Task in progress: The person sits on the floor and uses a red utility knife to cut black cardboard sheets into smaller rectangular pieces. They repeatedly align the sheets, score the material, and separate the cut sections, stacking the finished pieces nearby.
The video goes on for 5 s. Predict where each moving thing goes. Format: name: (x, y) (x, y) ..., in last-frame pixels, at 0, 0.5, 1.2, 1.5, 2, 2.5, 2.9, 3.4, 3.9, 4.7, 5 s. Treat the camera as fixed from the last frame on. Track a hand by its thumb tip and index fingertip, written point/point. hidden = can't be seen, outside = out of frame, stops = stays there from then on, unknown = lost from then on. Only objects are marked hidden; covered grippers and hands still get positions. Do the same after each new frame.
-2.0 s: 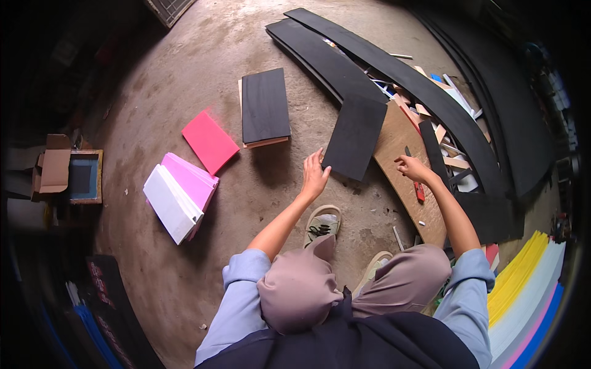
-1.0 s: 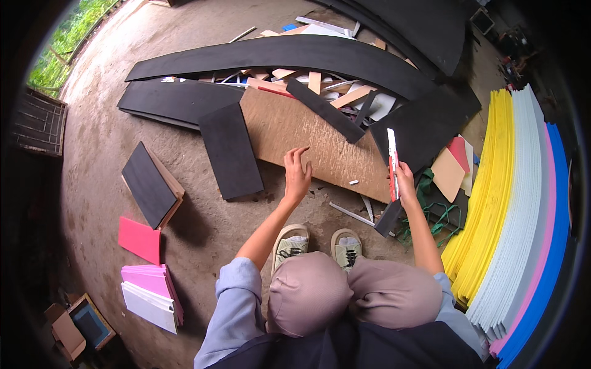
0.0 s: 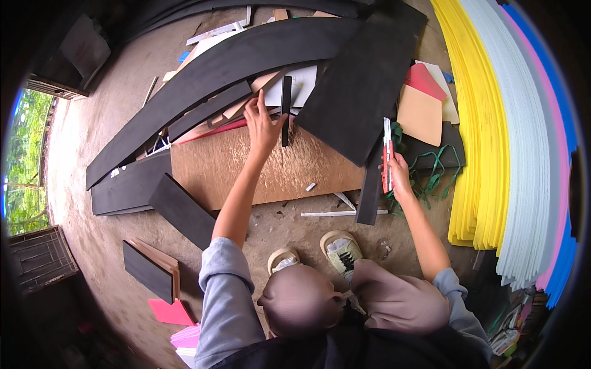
red utility knife: (388, 157) (407, 161) (281, 155) (238, 180) (238, 179) (246, 177) (292, 153) (319, 165) stops
small black rectangular template: (185, 210) (185, 210) (185, 210) (182, 201) (184, 214) (166, 222) (238, 193) (245, 203) (245, 229) (251, 197) (239, 180)
long wide black sheet: (362, 85) (370, 90) (272, 153) (275, 151) (275, 151) (275, 151) (288, 138) (301, 144) (320, 179) (315, 162) (314, 150)
thin black offcut stick: (286, 109) (286, 109) (286, 109) (286, 109) (286, 109) (286, 109) (286, 109) (286, 109) (286, 109) (321, 52) (340, 68)
left hand: (286, 116)/(261, 90) (337, 136)/(300, 129) (199, 225)/(187, 218) (232, 250)/(228, 251) (195, 248)/(198, 247) (155, 262)/(152, 267) (203, 220)/(194, 223) (208, 228)/(195, 226) (203, 242)/(193, 236) (213, 225)/(201, 222) (205, 213)/(190, 213)
right hand: (389, 158)/(385, 154) (408, 160)/(406, 154) (295, 147)/(293, 135) (266, 168)/(259, 152) (268, 169)/(260, 150) (273, 165)/(266, 146) (314, 146)/(315, 128) (261, 127)/(259, 110) (287, 158)/(283, 143) (295, 84)/(290, 75) (316, 96)/(312, 88)

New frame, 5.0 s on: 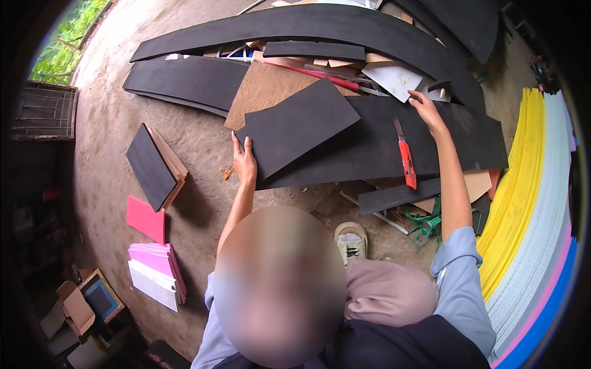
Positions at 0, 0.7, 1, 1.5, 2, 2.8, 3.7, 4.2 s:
small black rectangular template: (300, 126) (301, 128) (303, 145) (314, 134) stops
long wide black sheet: (388, 141) (381, 132) (381, 130) (391, 122) (399, 123) stops
left hand: (248, 138)/(230, 131) (262, 147)/(247, 133) (258, 154)/(249, 140) (269, 146)/(262, 130) (268, 149)/(263, 133) (272, 170)/(267, 145) (271, 172)/(263, 146) (362, 171)/(359, 132)
right hand: (409, 99)/(408, 91) (349, 137)/(360, 117) (348, 166)/(363, 143) (358, 154)/(374, 132) (360, 156)/(376, 136) (368, 148)/(373, 143) stops

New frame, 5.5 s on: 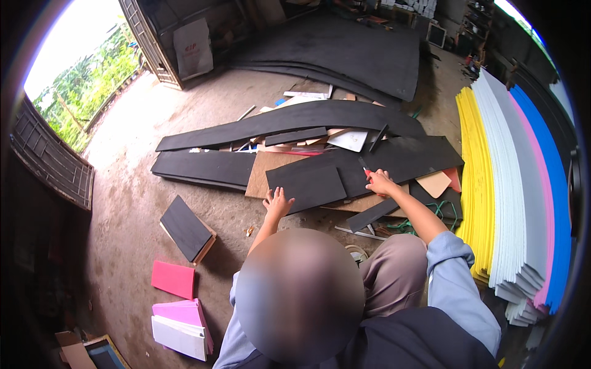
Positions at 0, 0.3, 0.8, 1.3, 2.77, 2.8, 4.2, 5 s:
red utility knife: (368, 173) (378, 185) (370, 176) (370, 178) (356, 222) (356, 221) (355, 220) (348, 176)
left hand: (294, 202)/(281, 188) (319, 189)/(315, 176) (322, 199)/(318, 182) (339, 183)/(331, 170) (337, 181)/(333, 168) (337, 181)/(333, 168) (336, 182)/(332, 168) (331, 198)/(324, 173)
right hand: (367, 189)/(370, 180) (398, 188)/(399, 179) (374, 190)/(377, 183) (372, 187)/(376, 176) (356, 224)/(359, 226) (356, 225)/(360, 227) (356, 224)/(358, 227) (347, 178)/(351, 181)

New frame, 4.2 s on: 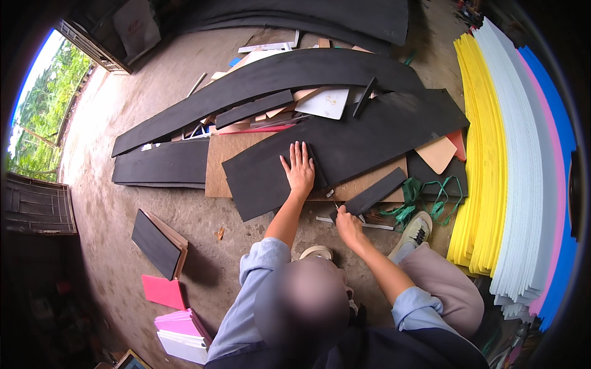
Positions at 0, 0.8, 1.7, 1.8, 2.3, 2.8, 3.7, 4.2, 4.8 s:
red utility knife: (338, 208) (325, 150) (324, 149) (324, 149) (325, 149) (325, 150) (316, 153) (315, 153) (325, 140)
small black rectangular template: (275, 181) (270, 166) (269, 160) (269, 159) (269, 158) (266, 161) (262, 166) (262, 165) (268, 159)
left hand: (310, 160)/(303, 143) (306, 183)/(293, 153) (303, 174)/(292, 144) unknown
right hand: (340, 213)/(343, 215) (324, 154)/(329, 156) (324, 152)/(329, 154) (324, 153)/(329, 155) (325, 153)/(330, 154) (324, 153)/(329, 154) (311, 156)/(314, 159) (310, 157)/(313, 159) (321, 144)/(325, 148)

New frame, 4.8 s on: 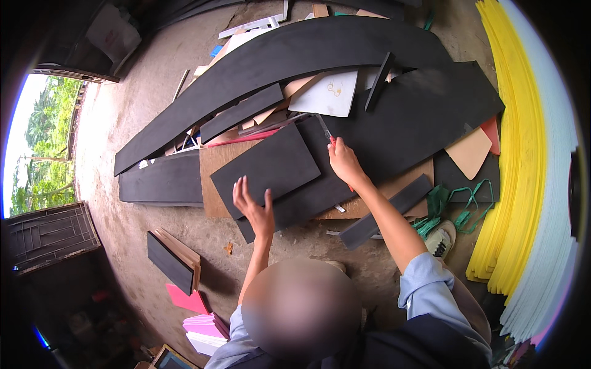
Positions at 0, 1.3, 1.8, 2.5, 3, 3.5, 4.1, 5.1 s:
red utility knife: (331, 139) (336, 195) (349, 216) (325, 155) (330, 154) (356, 174) (418, 189) (358, 168)
small black rectangular template: (266, 170) (266, 170) (266, 170) (234, 177) (184, 181) stops
right hand: (326, 146)/(333, 150) (337, 201)/(343, 199) (352, 228)/(356, 225) (325, 161)/(332, 159) (328, 160)/(335, 158) (354, 179)/(361, 175) (414, 202)/(424, 195) (358, 180)/(367, 172)

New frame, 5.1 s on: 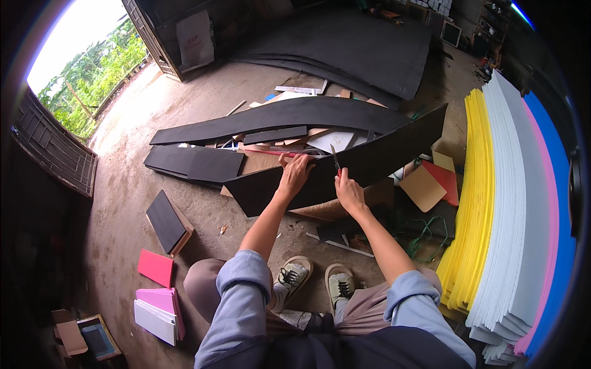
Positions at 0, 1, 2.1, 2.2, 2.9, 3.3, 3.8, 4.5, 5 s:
red utility knife: (338, 170) (327, 180) (332, 202) (330, 201) (333, 213) (331, 207) (331, 214) (353, 153) (311, 179)
long wide black sheet: (346, 171) (345, 172) (341, 173) (340, 173) (343, 175) (343, 177) (381, 155) stops
black cut-off panel: hidden hidden hidden hidden hidden hidden (268, 190) (262, 161) (265, 150)
left hand: (313, 164)/(312, 158) (317, 167)/(310, 162) (321, 173)/(316, 165) (321, 172)/(316, 165) (321, 173)/(315, 169) (324, 176)/(318, 171) (317, 175)/(313, 169) (199, 158)/(193, 158) (258, 175)/(257, 174)
right hand: (337, 177)/(343, 175) (325, 186)/(332, 187) (325, 185)/(329, 184) (324, 185)/(329, 185) (324, 192)/(329, 191) (326, 207)/(328, 198) (331, 216)/(335, 213) (347, 142)/(352, 149) (307, 155)/(302, 163)

